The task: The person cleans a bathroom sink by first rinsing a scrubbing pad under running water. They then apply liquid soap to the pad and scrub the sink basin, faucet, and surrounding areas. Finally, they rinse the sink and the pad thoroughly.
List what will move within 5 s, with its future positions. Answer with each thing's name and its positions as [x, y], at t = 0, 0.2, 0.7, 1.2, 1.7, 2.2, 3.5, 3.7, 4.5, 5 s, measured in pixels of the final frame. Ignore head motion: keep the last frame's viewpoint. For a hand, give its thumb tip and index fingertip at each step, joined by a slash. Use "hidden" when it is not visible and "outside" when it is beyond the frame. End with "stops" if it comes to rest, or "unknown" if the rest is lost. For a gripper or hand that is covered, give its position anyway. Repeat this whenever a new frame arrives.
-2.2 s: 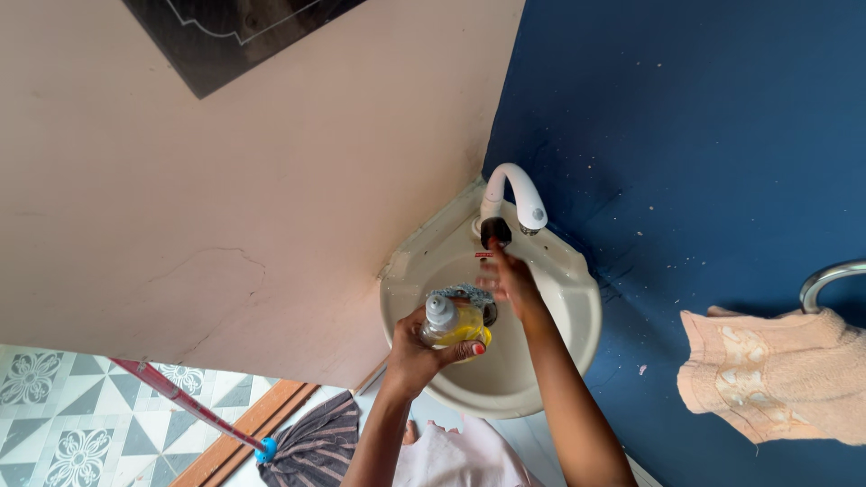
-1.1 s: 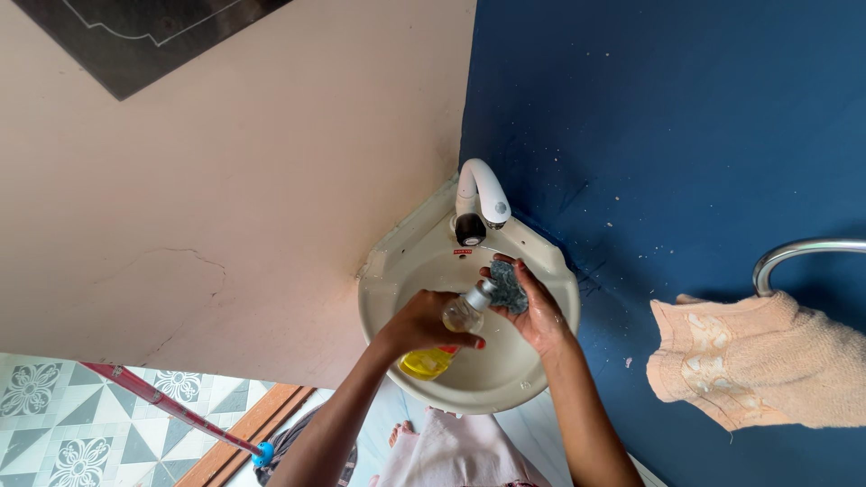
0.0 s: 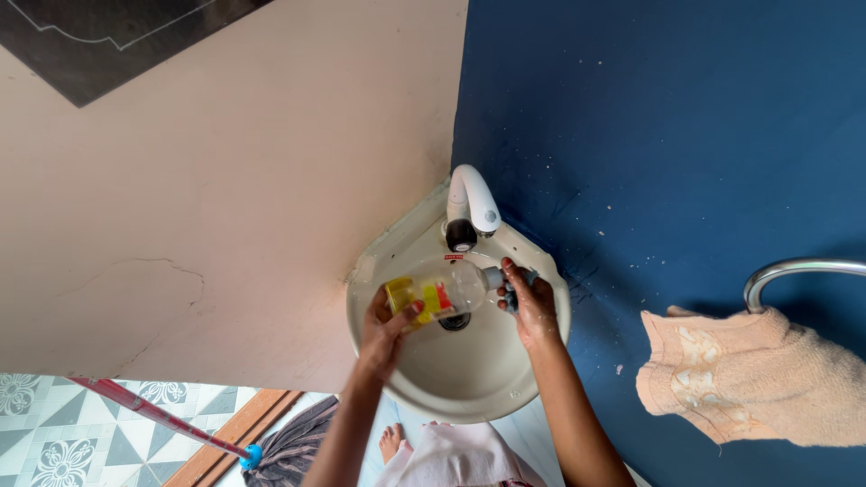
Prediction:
yellow liquid soap bottle: [437, 292] [422, 294] [410, 272] [439, 270] [444, 272] [460, 267] [461, 249] [459, 265] [446, 266] [401, 302]
blue-grey scrubbing pad: [518, 288] [500, 300] [479, 314] [474, 311] [474, 315] [476, 317] [471, 311] [476, 314] [471, 317] [482, 308]
left hand: [419, 306]/[411, 280] [407, 298]/[401, 284] [434, 280]/[414, 258] [465, 288]/[442, 261] [470, 291]/[447, 262] [489, 284]/[464, 248] [489, 267]/[467, 230] [489, 284]/[464, 249] [475, 283]/[451, 252] [420, 307]/[388, 276]
right hand: [507, 262]/[504, 274] [491, 274]/[487, 286] [506, 284]/[478, 291] [500, 281]/[475, 279] [501, 284]/[472, 281] [505, 284]/[475, 279] [513, 283]/[467, 284] [512, 282]/[476, 278] [508, 286]/[471, 282] [484, 293]/[474, 285]

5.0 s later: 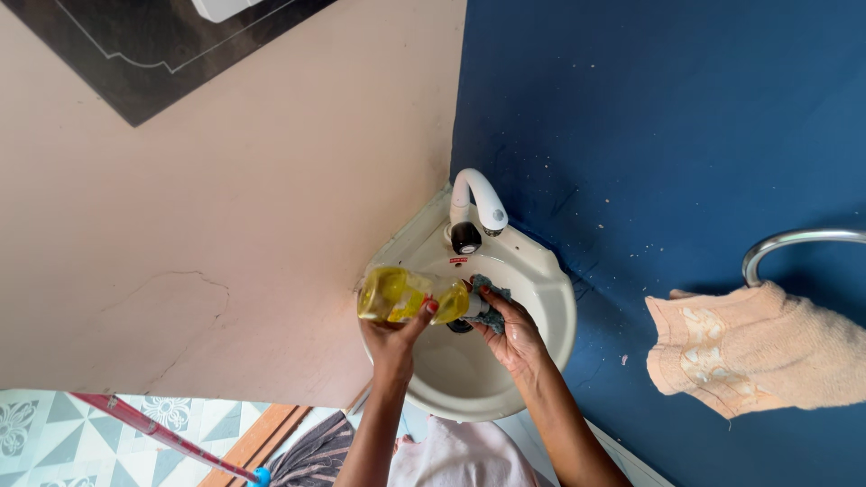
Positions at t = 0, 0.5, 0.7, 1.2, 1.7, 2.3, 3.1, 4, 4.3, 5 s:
yellow liquid soap bottle: [413, 298] [417, 333] [437, 345] [424, 252] [448, 177] [452, 172] [460, 172] stops
blue-grey scrubbing pad: [489, 303] [498, 295] [503, 294] [504, 291] [505, 306] [495, 309] [503, 281] [485, 267] [485, 262] [492, 288]
left hand: [430, 302]/[397, 275] [423, 351]/[395, 322] [439, 377]/[419, 335] [436, 274]/[413, 248] [447, 195]/[432, 171] [437, 200]/[432, 195] [469, 218]/[457, 229] [484, 233]/[471, 252] [472, 231]/[472, 246] [489, 231]/[474, 254]
right hand: [489, 289]/[479, 283] [483, 297]/[476, 281] [484, 295]/[479, 281] [515, 272]/[497, 271] [521, 286]/[499, 287] [510, 291]/[490, 290] [502, 281]/[493, 277] [483, 265]/[474, 260] [486, 266]/[474, 253] [485, 283]/[487, 293]

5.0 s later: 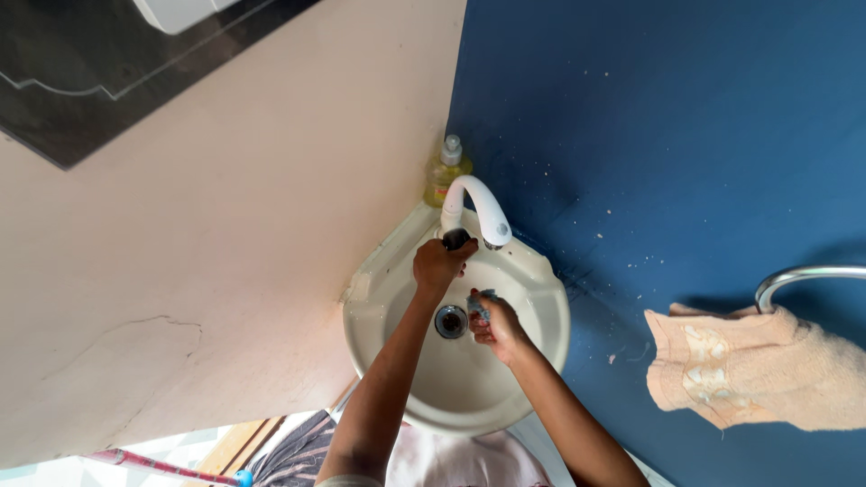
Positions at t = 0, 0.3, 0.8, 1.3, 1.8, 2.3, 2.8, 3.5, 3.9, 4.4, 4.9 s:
blue-grey scrubbing pad: [480, 303] [476, 306] [441, 323] [404, 273] [399, 277] [410, 262] [420, 236] [395, 265] [404, 272] [400, 282] [404, 283]
left hand: [477, 245]/[461, 268] [475, 264]/[446, 255] [419, 375]/[411, 357] [400, 395]/[396, 376] [403, 394]/[401, 376] [403, 403]/[402, 383] [409, 406]/[409, 385] [408, 408]/[411, 385] [400, 408]/[403, 386] [398, 406]/[401, 385] [391, 404]/[394, 386]
right hand: [473, 298]/[476, 309] [477, 316]/[466, 303] [448, 323]/[429, 316] [407, 306]/[396, 276] [396, 319]/[392, 288] [383, 292]/[408, 257] [388, 275]/[417, 231] [376, 317]/[397, 261] [398, 304]/[401, 280] [405, 308]/[397, 287] [410, 297]/[401, 284]

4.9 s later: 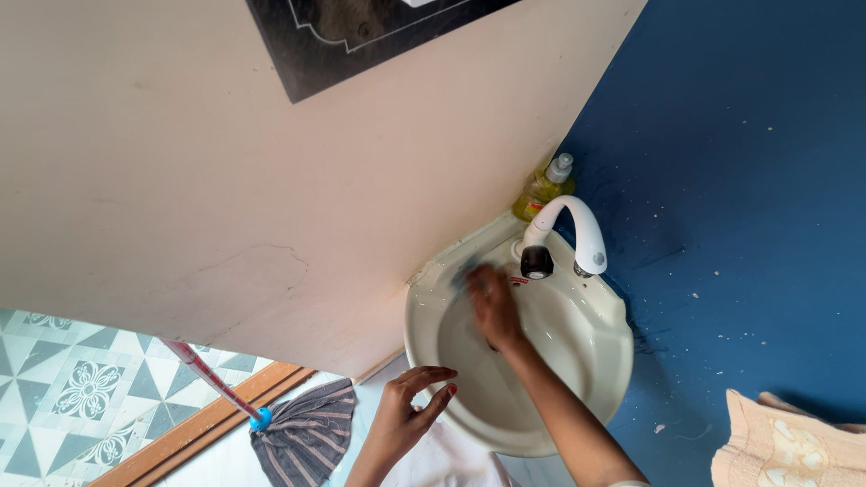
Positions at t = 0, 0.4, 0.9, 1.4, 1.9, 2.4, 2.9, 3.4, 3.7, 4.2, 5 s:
yellow liquid soap bottle: [544, 191] [544, 191] [560, 178] [553, 178] [528, 203] [484, 364] [466, 371] [457, 370] [466, 329] [478, 292] [532, 275]
blue-grey scrubbing pad: [471, 275] [493, 258] [487, 273] [494, 261] [507, 283] [519, 304] [521, 322] [520, 330] [530, 325] [514, 332] [514, 328]
left hand: [452, 389]/[456, 373] [454, 382]/[462, 361] [556, 172]/[580, 124] [549, 181]/[560, 150] [531, 213]/[527, 187] [520, 318]/[506, 284] [527, 352]/[484, 325] [515, 331]/[483, 312] [465, 306]/[506, 293] [529, 330]/[516, 291] [557, 315]/[544, 289]
right hand: [473, 290]/[467, 275] [494, 277]/[492, 261] [488, 290]/[477, 278] [463, 298]/[468, 265] [484, 303]/[469, 288] [526, 305]/[520, 298] [534, 316]/[526, 310] [518, 328]/[510, 317] [525, 316]/[520, 311] [543, 304]/[513, 305] [551, 305]/[527, 292]

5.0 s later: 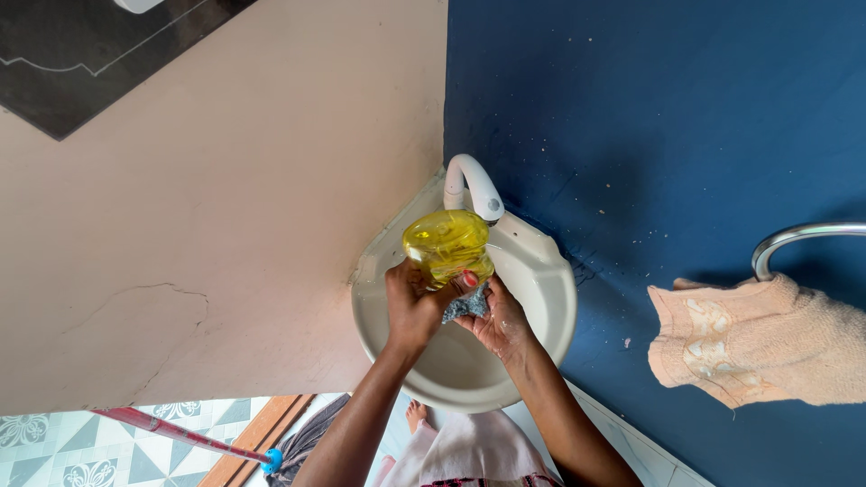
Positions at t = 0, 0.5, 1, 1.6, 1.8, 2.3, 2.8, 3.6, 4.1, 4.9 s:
yellow liquid soap bottle: [448, 249] [452, 250] [434, 237] [441, 351] [449, 364] [433, 352] [434, 182] [444, 165] [445, 164] [455, 163]
blue-grey scrubbing pad: [465, 304] [467, 302] [461, 300] [473, 282] [471, 284] [476, 286] [476, 302] [481, 306] [471, 314] [415, 247]
left hand: [470, 280]/[455, 258] [471, 281]/[458, 259] [461, 269]/[448, 246] [441, 355]/[459, 317] [443, 364]/[465, 341] [435, 352]/[435, 317] [431, 192]/[415, 160] [440, 191]/[427, 176] [433, 187]/[428, 190] [392, 353]/[387, 331]
right hand: [492, 272]/[471, 266] [489, 272]/[468, 269] [487, 270]/[464, 273] [470, 277]/[458, 275] [464, 286]/[456, 276] [458, 283]/[455, 273] [473, 301]/[472, 289] [474, 304]/[478, 296] [465, 312]/[467, 302] [427, 265]/[414, 234]

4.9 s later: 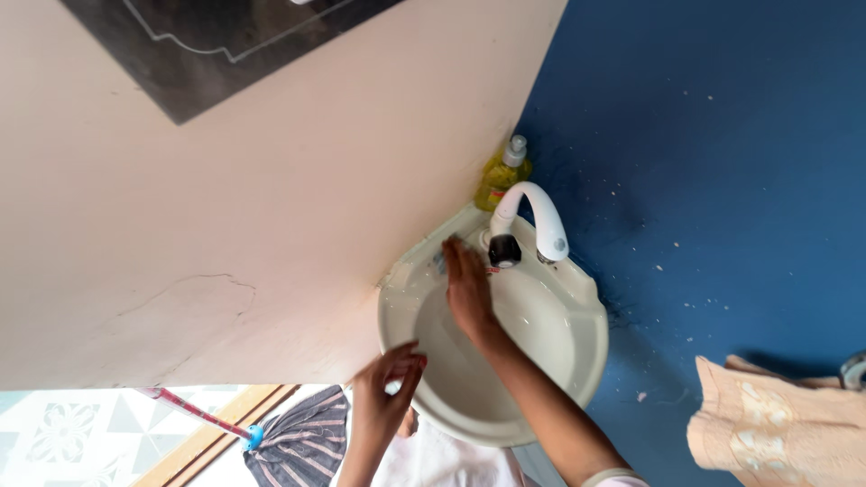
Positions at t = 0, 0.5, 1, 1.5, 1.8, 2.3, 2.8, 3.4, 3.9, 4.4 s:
blue-grey scrubbing pad: [448, 256] [437, 281] [449, 250] [414, 260] [433, 241] [432, 249] [455, 228] [416, 259] [452, 233] [421, 256]
left hand: [419, 364]/[416, 341] [416, 384]/[416, 367] [418, 388]/[420, 375] [420, 397]/[420, 382] [420, 381]/[408, 355] [410, 392]/[386, 323] [397, 396]/[383, 327] stops
right hand: [457, 275]/[449, 243] [450, 299]/[427, 275] [433, 264]/[452, 243] [399, 295]/[409, 259] [422, 273]/[431, 241] [427, 281]/[426, 252] [444, 251]/[442, 228] [419, 271]/[417, 256] [431, 248]/[435, 235] [411, 273]/[411, 265]

